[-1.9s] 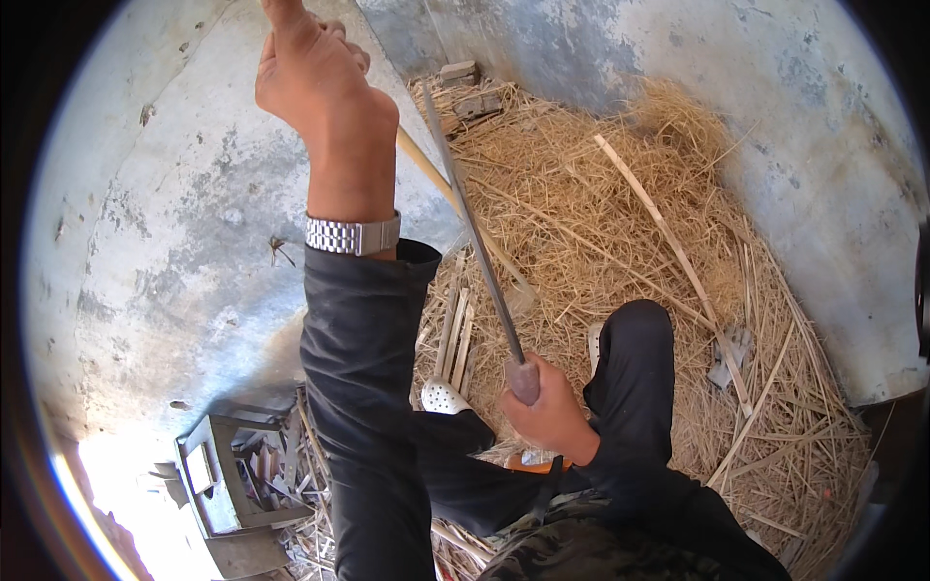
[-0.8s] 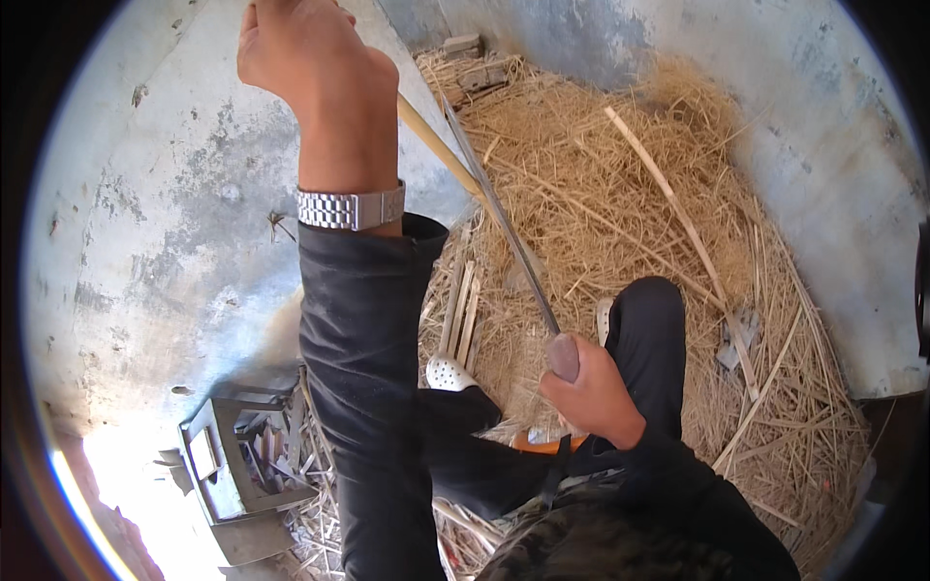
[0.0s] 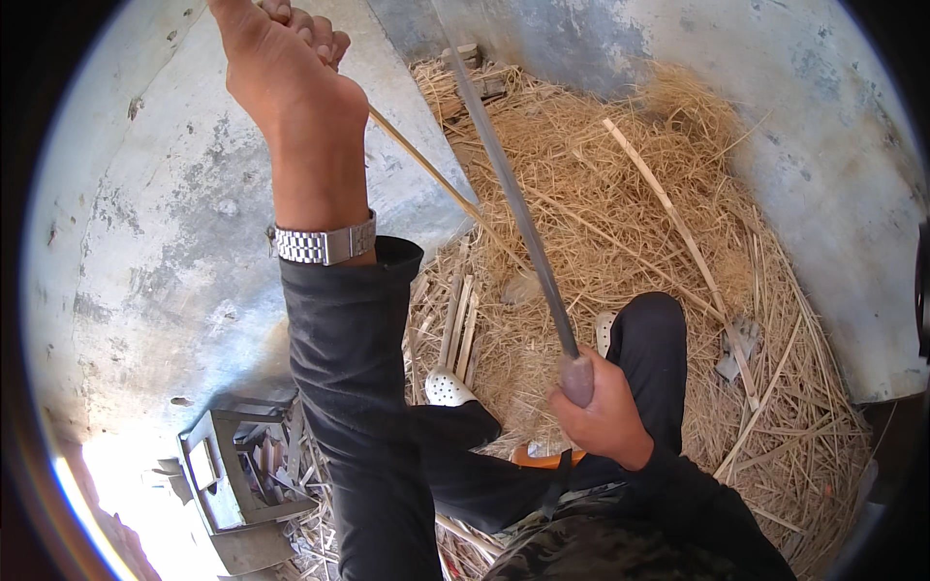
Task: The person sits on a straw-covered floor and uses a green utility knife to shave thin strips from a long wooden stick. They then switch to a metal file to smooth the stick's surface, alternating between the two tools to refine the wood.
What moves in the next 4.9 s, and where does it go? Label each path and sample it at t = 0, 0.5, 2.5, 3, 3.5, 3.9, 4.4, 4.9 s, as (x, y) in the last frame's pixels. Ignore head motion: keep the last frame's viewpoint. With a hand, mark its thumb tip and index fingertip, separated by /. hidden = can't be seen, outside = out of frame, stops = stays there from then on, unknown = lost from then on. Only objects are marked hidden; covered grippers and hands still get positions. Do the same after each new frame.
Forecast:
long flat bamboo strip: (443, 182) (453, 182) (428, 200) (421, 202) (437, 203) (443, 197) (443, 185) (440, 195)
machete with wooden handle: (526, 225) (505, 265) (473, 253) (504, 272) (465, 246) (488, 263) (505, 261) (520, 281)
left hand: outside/(284, 17) outside/(281, 20) (157, 56)/(229, 81) (118, 100)/(197, 114) (124, 69)/(205, 97) (141, 48)/(229, 80) (188, 24)/(242, 9) unknown
right hand: (553, 391)/(562, 377) (527, 392)/(533, 378) (488, 366)/(488, 355) (514, 369)/(514, 358) (497, 383)/(497, 369) (510, 384)/(517, 372) (520, 401)/(510, 389) (536, 380)/(540, 372)

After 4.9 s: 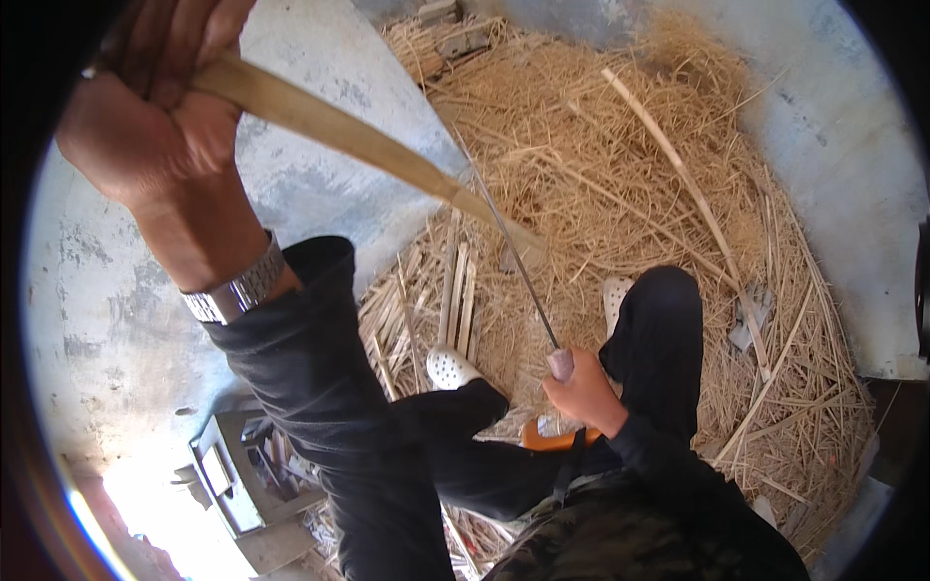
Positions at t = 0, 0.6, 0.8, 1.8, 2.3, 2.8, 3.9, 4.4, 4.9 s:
long flat bamboo strip: (411, 184) (403, 212) (421, 201) (414, 182) (416, 176) (387, 176) (358, 196) (356, 184) (364, 195)
machete with wooden handle: (519, 261) (522, 267) (417, 241) (447, 222) (494, 244) (552, 291) (560, 238) (510, 255) (464, 260)
right hand: (544, 374)/(547, 364) (541, 377)/(541, 370) (494, 390)/(494, 374) (508, 349)/(510, 342) (533, 334)/(534, 327) (552, 341)/(554, 343) (554, 314)/(558, 317) (514, 330)/(517, 330) (478, 327)/(483, 327)

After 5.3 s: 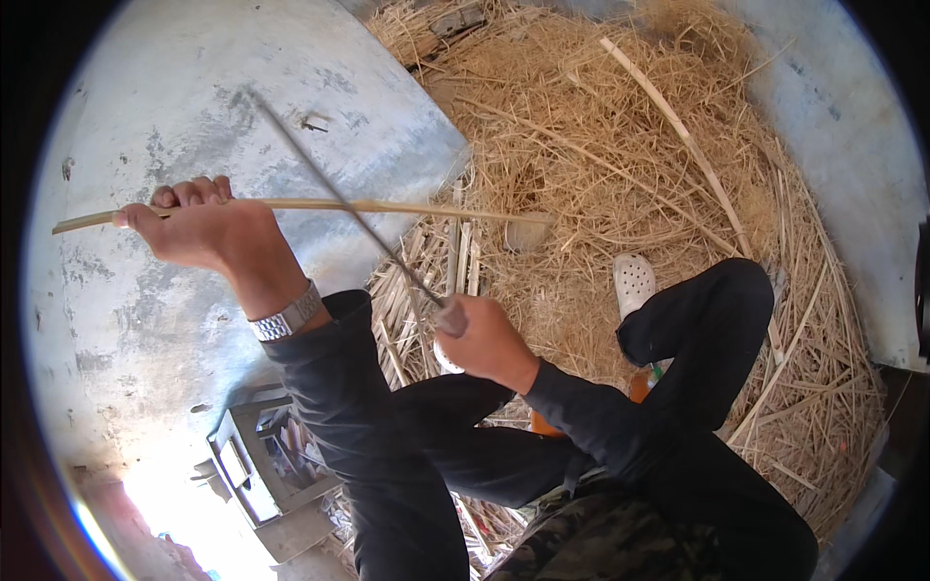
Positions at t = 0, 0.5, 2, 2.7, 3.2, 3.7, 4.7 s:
long flat bamboo strip: (323, 203) (339, 203) (336, 213) (339, 201) (339, 202) (347, 196) (349, 190)
machete with wooden handle: (371, 232) (391, 215) (383, 228) (553, 281) (566, 287) (566, 279) (558, 269)
left hand: (124, 224)/(171, 210) (118, 221)/(168, 206) (119, 249)/(168, 227) (123, 214)/(171, 201) (127, 211)/(171, 200) (125, 205)/(171, 191) (107, 217)/(169, 199)
right hand: (449, 325)/(456, 329) (476, 320)/(488, 325) (473, 318)/(480, 314) (547, 327)/(551, 325) (561, 327)/(565, 327) (560, 329)/(564, 325) (542, 312)/(546, 313)

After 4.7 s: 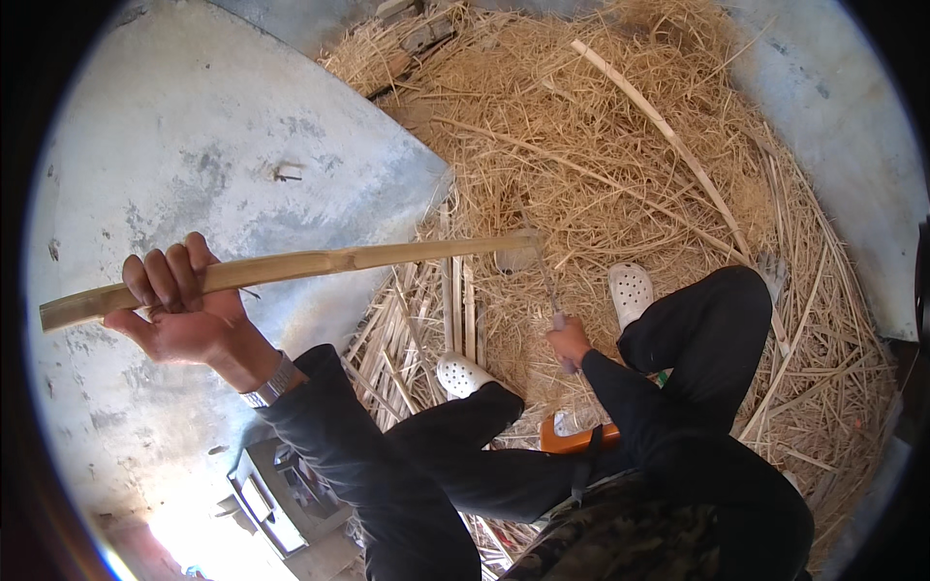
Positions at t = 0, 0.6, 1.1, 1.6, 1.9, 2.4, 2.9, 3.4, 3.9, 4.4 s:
long flat bamboo strip: (320, 263) (334, 275) (334, 277) (328, 284) (332, 272) (329, 249) (323, 261) (318, 242) (330, 201) (328, 292)
machete with wooden handle: (551, 288) (519, 265) (458, 249) (512, 288) (517, 283) (552, 296) (513, 256) (564, 288) (576, 239) (558, 265)
left hand: (99, 328)/(151, 301) (103, 347)/(144, 338) (109, 354)/(153, 349) (109, 370)/(153, 362) (101, 355)/(146, 346) (97, 311)/(142, 304) (118, 311)/(153, 280) (122, 278)/(161, 245) (189, 209)/(251, 182) (219, 335)/(267, 296)
right hand: (539, 333)/(544, 333) (532, 338)/(540, 340) (499, 343)/(511, 344) (513, 343)/(521, 342) (523, 331)/(529, 334) (547, 332)/(551, 333) (528, 320)/(535, 318) (564, 337)/(569, 340) (573, 303)/(578, 305) (569, 328)/(574, 324)

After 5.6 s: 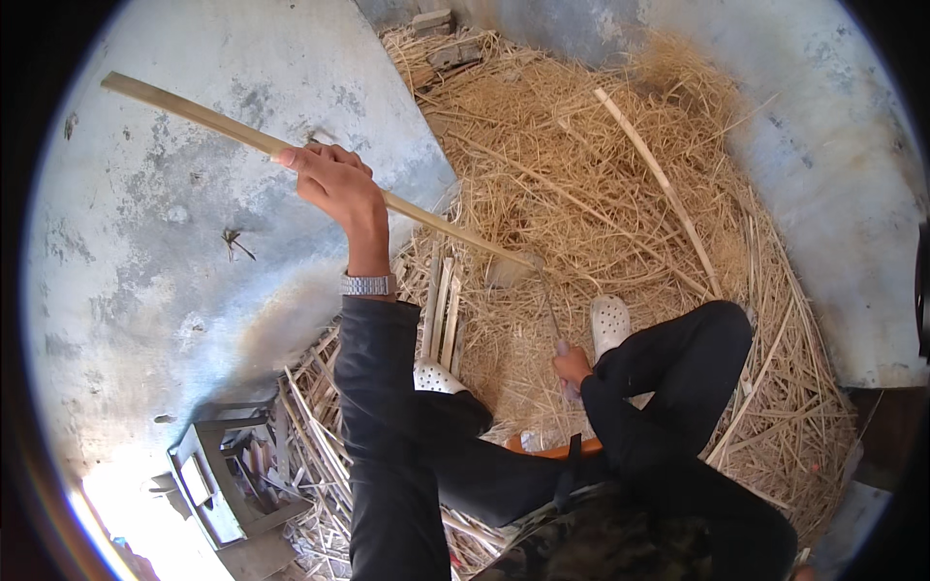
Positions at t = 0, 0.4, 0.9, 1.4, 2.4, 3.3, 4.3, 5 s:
long flat bamboo strip: (363, 189) (375, 163) (405, 161) (408, 156) (380, 176) (342, 209) (363, 191) (367, 196)
machete with wooden handle: (551, 308) (539, 294) (542, 309) (543, 296) (550, 253) (529, 300) (536, 317) (523, 328)
left hand: (270, 157)/(327, 166) (274, 127)/(329, 140) (302, 99)/(354, 124) (316, 88)/(365, 120) (269, 132)/(330, 148) (240, 169)/(288, 191) (254, 152)/(306, 161) (257, 157)/(306, 181)
right hand: (548, 353)/(553, 357) (536, 350)/(541, 355) (539, 352)/(542, 353) (539, 354)/(541, 358) (546, 328)/(552, 327) (532, 347)/(535, 350) (527, 354)/(531, 360) (525, 358)/(526, 359)

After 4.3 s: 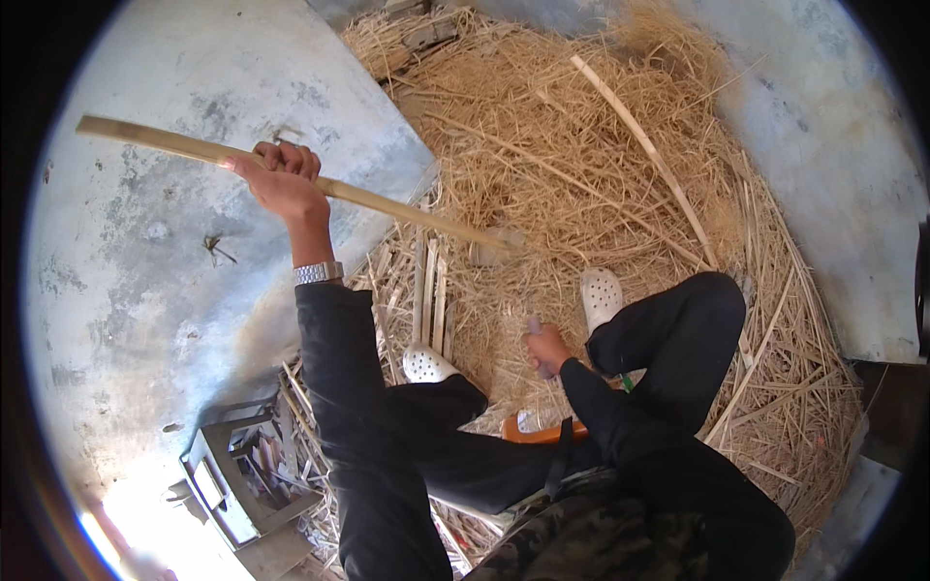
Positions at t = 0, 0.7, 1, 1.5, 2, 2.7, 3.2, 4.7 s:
long flat bamboo strip: (328, 187) (333, 192) (331, 192) (323, 200) (321, 207) (317, 218) (327, 194) (336, 198)
machete with wooden handle: (529, 298) (516, 310) (487, 290) (475, 270) (521, 305) (528, 237) (531, 264) (535, 269)
left hand: (217, 164)/(270, 165) (221, 168)/(272, 183) (216, 172)/(270, 176) (209, 188)/(262, 182) (210, 198)/(259, 188) (211, 214)/(260, 215) (219, 178)/(272, 181) (222, 188)/(276, 176)
right hand: (521, 336)/(526, 343) (520, 340)/(522, 341) (505, 342)/(509, 343) (508, 344)/(513, 346) (524, 343)/(528, 347) (536, 311)/(542, 316) (546, 329)/(551, 327) (541, 333)/(545, 334)

